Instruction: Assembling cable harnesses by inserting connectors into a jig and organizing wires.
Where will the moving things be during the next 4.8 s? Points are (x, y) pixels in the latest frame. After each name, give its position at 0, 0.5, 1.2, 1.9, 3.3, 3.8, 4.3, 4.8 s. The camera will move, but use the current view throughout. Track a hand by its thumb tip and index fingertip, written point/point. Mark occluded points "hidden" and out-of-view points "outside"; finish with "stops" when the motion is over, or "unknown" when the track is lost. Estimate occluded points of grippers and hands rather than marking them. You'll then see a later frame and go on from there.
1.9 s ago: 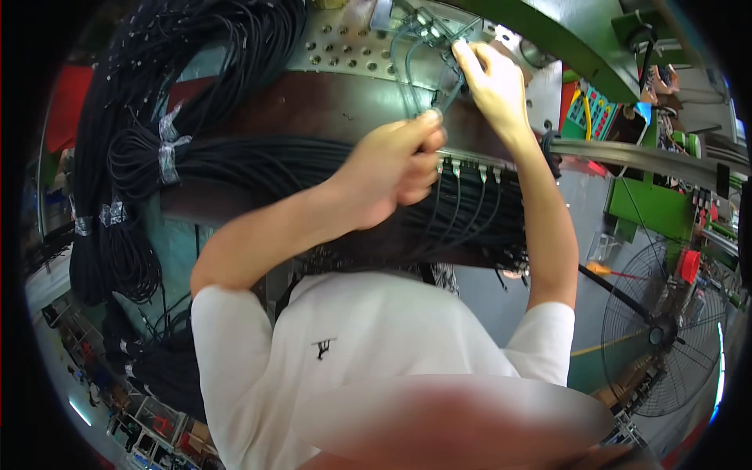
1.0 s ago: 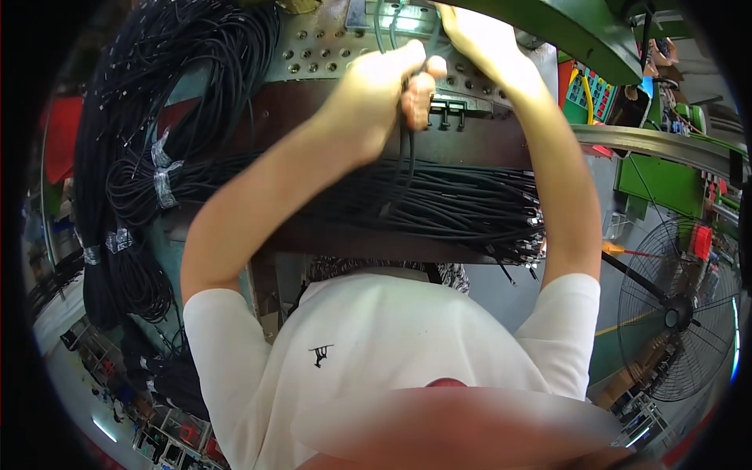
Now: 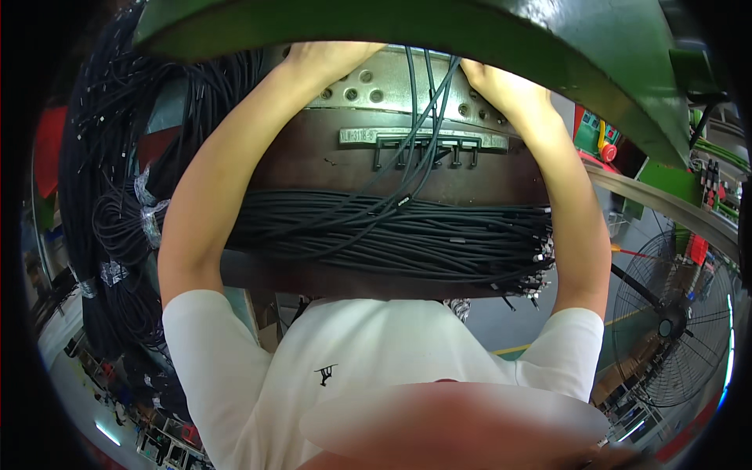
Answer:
metal connector jig bar: (423, 139) (423, 139) (423, 139) (423, 139) (423, 139) (423, 139) (423, 139) (441, 169)
small bunch of black cables: (423, 123) (420, 125) (397, 151) stops
small bunch of black cables: hidden hidden hidden hidden hidden (527, 245) (469, 269) (426, 245)
left hand: (360, 36)/(361, 25) (356, 28)/(352, 15) (295, 269)/(289, 256) (287, 249)/(281, 240) (357, 238)/(337, 212) (530, 255)/(512, 265) (477, 278)/(474, 284) (436, 246)/(452, 256)
right hand: (460, 46)/(467, 43) (477, 44)/(483, 35) (493, 274)/(505, 257) (484, 257)/(488, 245) (535, 293)/(555, 283) (493, 289)/(499, 277) (507, 242)/(460, 229) (474, 201)/(480, 184)

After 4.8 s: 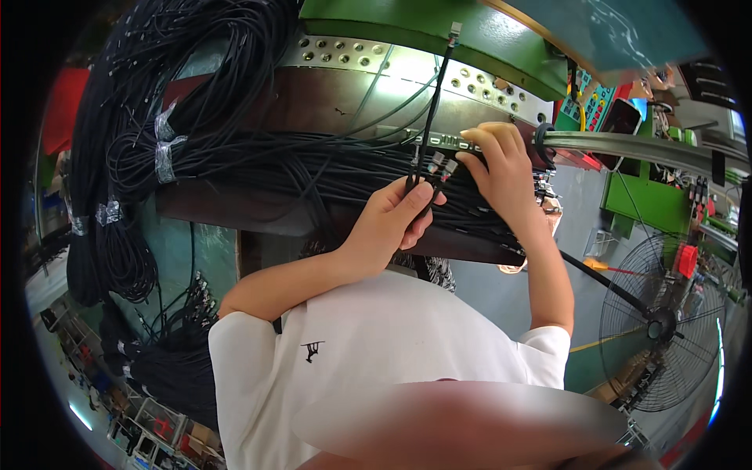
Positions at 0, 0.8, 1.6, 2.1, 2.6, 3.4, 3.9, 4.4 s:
metal connector jig bar: (435, 140) (422, 133) (424, 134) (429, 134) (432, 130) (456, 144) (444, 140) (443, 139)
small bunch of black cables: (418, 188) (390, 182) (400, 190) (245, 227) (397, 240) (436, 218) (427, 194) (433, 196)
left hand: (428, 186)/(441, 203) (399, 172)/(417, 193) (411, 173)/(424, 199) (237, 186)/(281, 231) (407, 249)/(415, 260) (438, 199)/(456, 218) (420, 166)/(434, 198) (440, 172)/(446, 205)
right hand: (462, 160)/(468, 142) (430, 139)/(428, 131) (443, 148)/(435, 135) (447, 144)/(450, 137) (460, 136)/(455, 123) (480, 155)/(482, 147) (479, 163)/(470, 151) (478, 155)/(474, 144)

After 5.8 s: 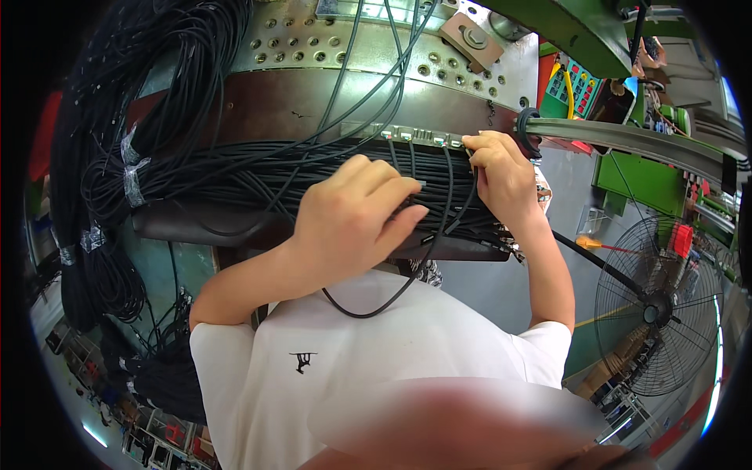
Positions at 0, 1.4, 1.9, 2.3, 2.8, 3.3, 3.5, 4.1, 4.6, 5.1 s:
metal connector jig bar: (414, 135) (409, 134) (396, 136) (375, 15) hidden hidden hidden hidden hidden hidden
metal connector jig bar: hidden (409, 12) (362, 73) stops
small bunch of black cables: (370, 94) (320, 85) hidden hidden hidden hidden hidden hidden hidden hidden
small bunch of black cables: (429, 200) (417, 197) (415, 202) (389, 128) (400, 80) (403, 89) (407, 91) (406, 100) stops
black plastic molding runner: hidden (396, 19) (372, 83) stops
left hand: (415, 212)/(411, 193) (314, 69)/(306, 92) (214, 127)/(246, 146) (411, 111)/(437, 140) outside/(382, 2) (361, 11)/(361, 9) (349, 20)/(347, 15) (359, 11)/(350, 5) (356, 12)/outside (354, 14)/outside
right hand: (477, 156)/(479, 154) (436, 33)/(450, 35) (421, 138)/(424, 114) (419, 34)/(420, 24) (449, 17)/(449, 10) (437, 25)/(445, 20) (430, 27)/(441, 23) (449, 36)/(456, 30) (439, 27)/(445, 23) (440, 28)/(446, 21)

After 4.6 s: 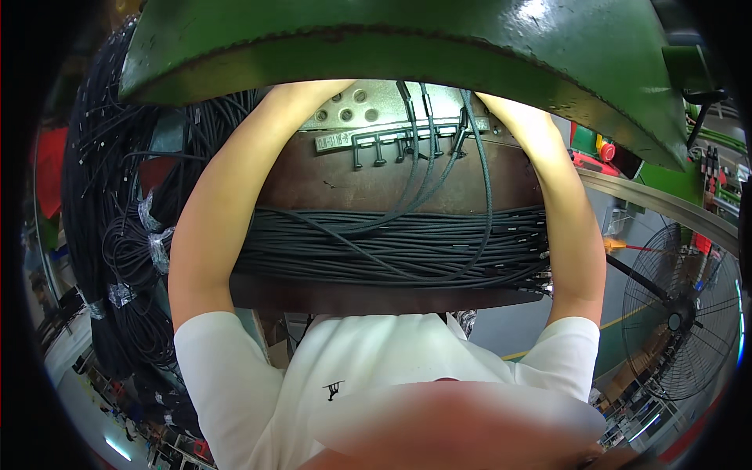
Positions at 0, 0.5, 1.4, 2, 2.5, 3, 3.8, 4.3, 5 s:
small bunch of black cables: (432, 153) (434, 149) (433, 141) (433, 141) (433, 141) (433, 141) (387, 164) (431, 169) (431, 169)
black plastic molding runner: (408, 147) (408, 147) (408, 147) (408, 147) (408, 147) (408, 147) (545, 195) hidden hidden
left hand: (376, 52)/(364, 34) (375, 55)/(364, 33) (309, 345)/(324, 322) (292, 280)/(288, 269) (294, 275)/(292, 264) (485, 337)/(507, 287) (344, 212)/(342, 169) (289, 238)/(294, 220) (550, 270)/(525, 277)
right hand: (468, 64)/(472, 56) (468, 64)/(473, 54) (576, 281)/(576, 277) (488, 269)/(497, 254) (498, 263)/(504, 251) (468, 163)/(472, 121) (556, 192)/(562, 188) (501, 274)/(512, 255) (484, 297)/(489, 292)

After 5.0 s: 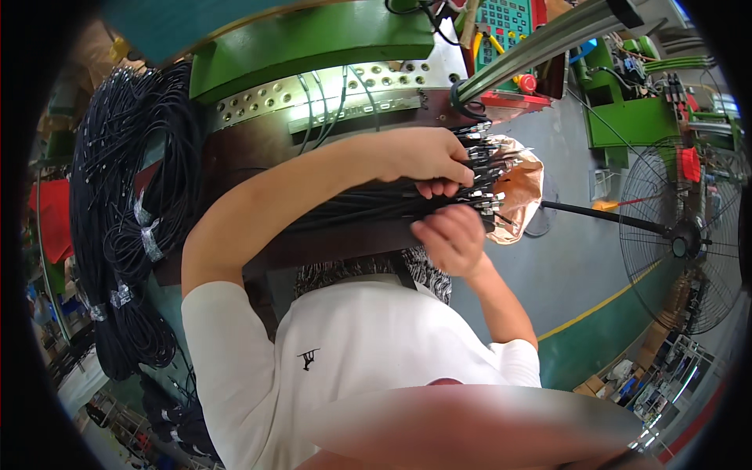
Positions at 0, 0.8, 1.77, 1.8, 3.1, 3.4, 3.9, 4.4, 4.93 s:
metal connector jig bar: (355, 113) (351, 119) (389, 144) (389, 144) (389, 144) (353, 152) stops
small bunch of black cables: (456, 176) (384, 188) (388, 190) (385, 192) (396, 196) (329, 185) (338, 190) (359, 207) (358, 200)
left hand: (471, 180)/(449, 194) (385, 198)/(403, 208) (394, 202)/(408, 217) (392, 202)/(405, 217) (396, 208)/(399, 214) (329, 173)/(343, 162) (348, 191)/(370, 206) (351, 216)/(378, 231) (333, 196)/(363, 190)
right hand: (423, 232)/(422, 221) (395, 124)/(391, 106) (460, 152)/(445, 162) (468, 150)/(449, 160) (446, 148)/(435, 134) (374, 153)/(374, 143) (375, 155)/(364, 142) (381, 153)/(381, 147) (406, 146)/(402, 136)

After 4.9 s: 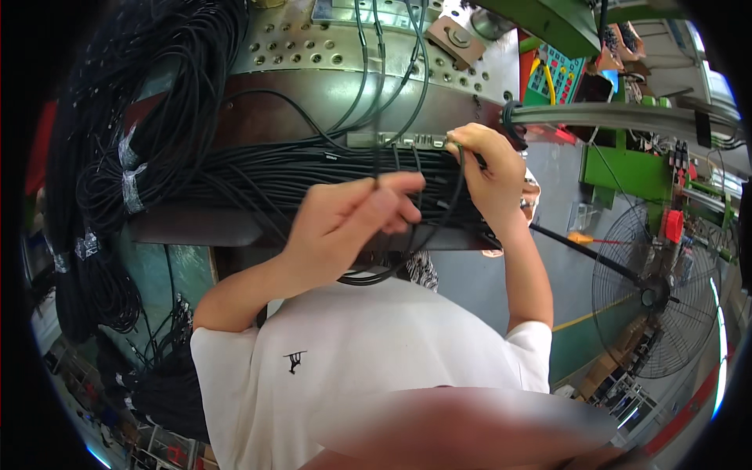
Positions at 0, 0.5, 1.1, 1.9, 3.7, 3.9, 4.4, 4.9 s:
metal connector jig bar: (409, 140) (409, 140) (423, 142) (426, 143) hidden hidden hidden hidden
small bunch of black cables: (385, 80) (385, 80) (385, 80) (411, 58) hidden hidden hidden hidden
small bunch of black cables: (405, 200) (424, 205) (428, 200) (438, 194) (371, 73) (383, 77) (397, 89) (393, 95)
left hand: (393, 195)/(418, 193) (434, 222)/(455, 236) (368, 123)/(382, 118) (423, 13)/(452, 42) outside/(396, 0) (395, 3)/(408, 24) (360, 17)/(362, 12) (404, 30)/(389, 13)
right hand: (454, 152)/(456, 142) (448, 151)/(451, 147) (467, 151)/(464, 145) outside (420, 12)/(421, 4) (442, 15)/(445, 11) (420, 30)/(425, 21) (417, 22)/(429, 20)

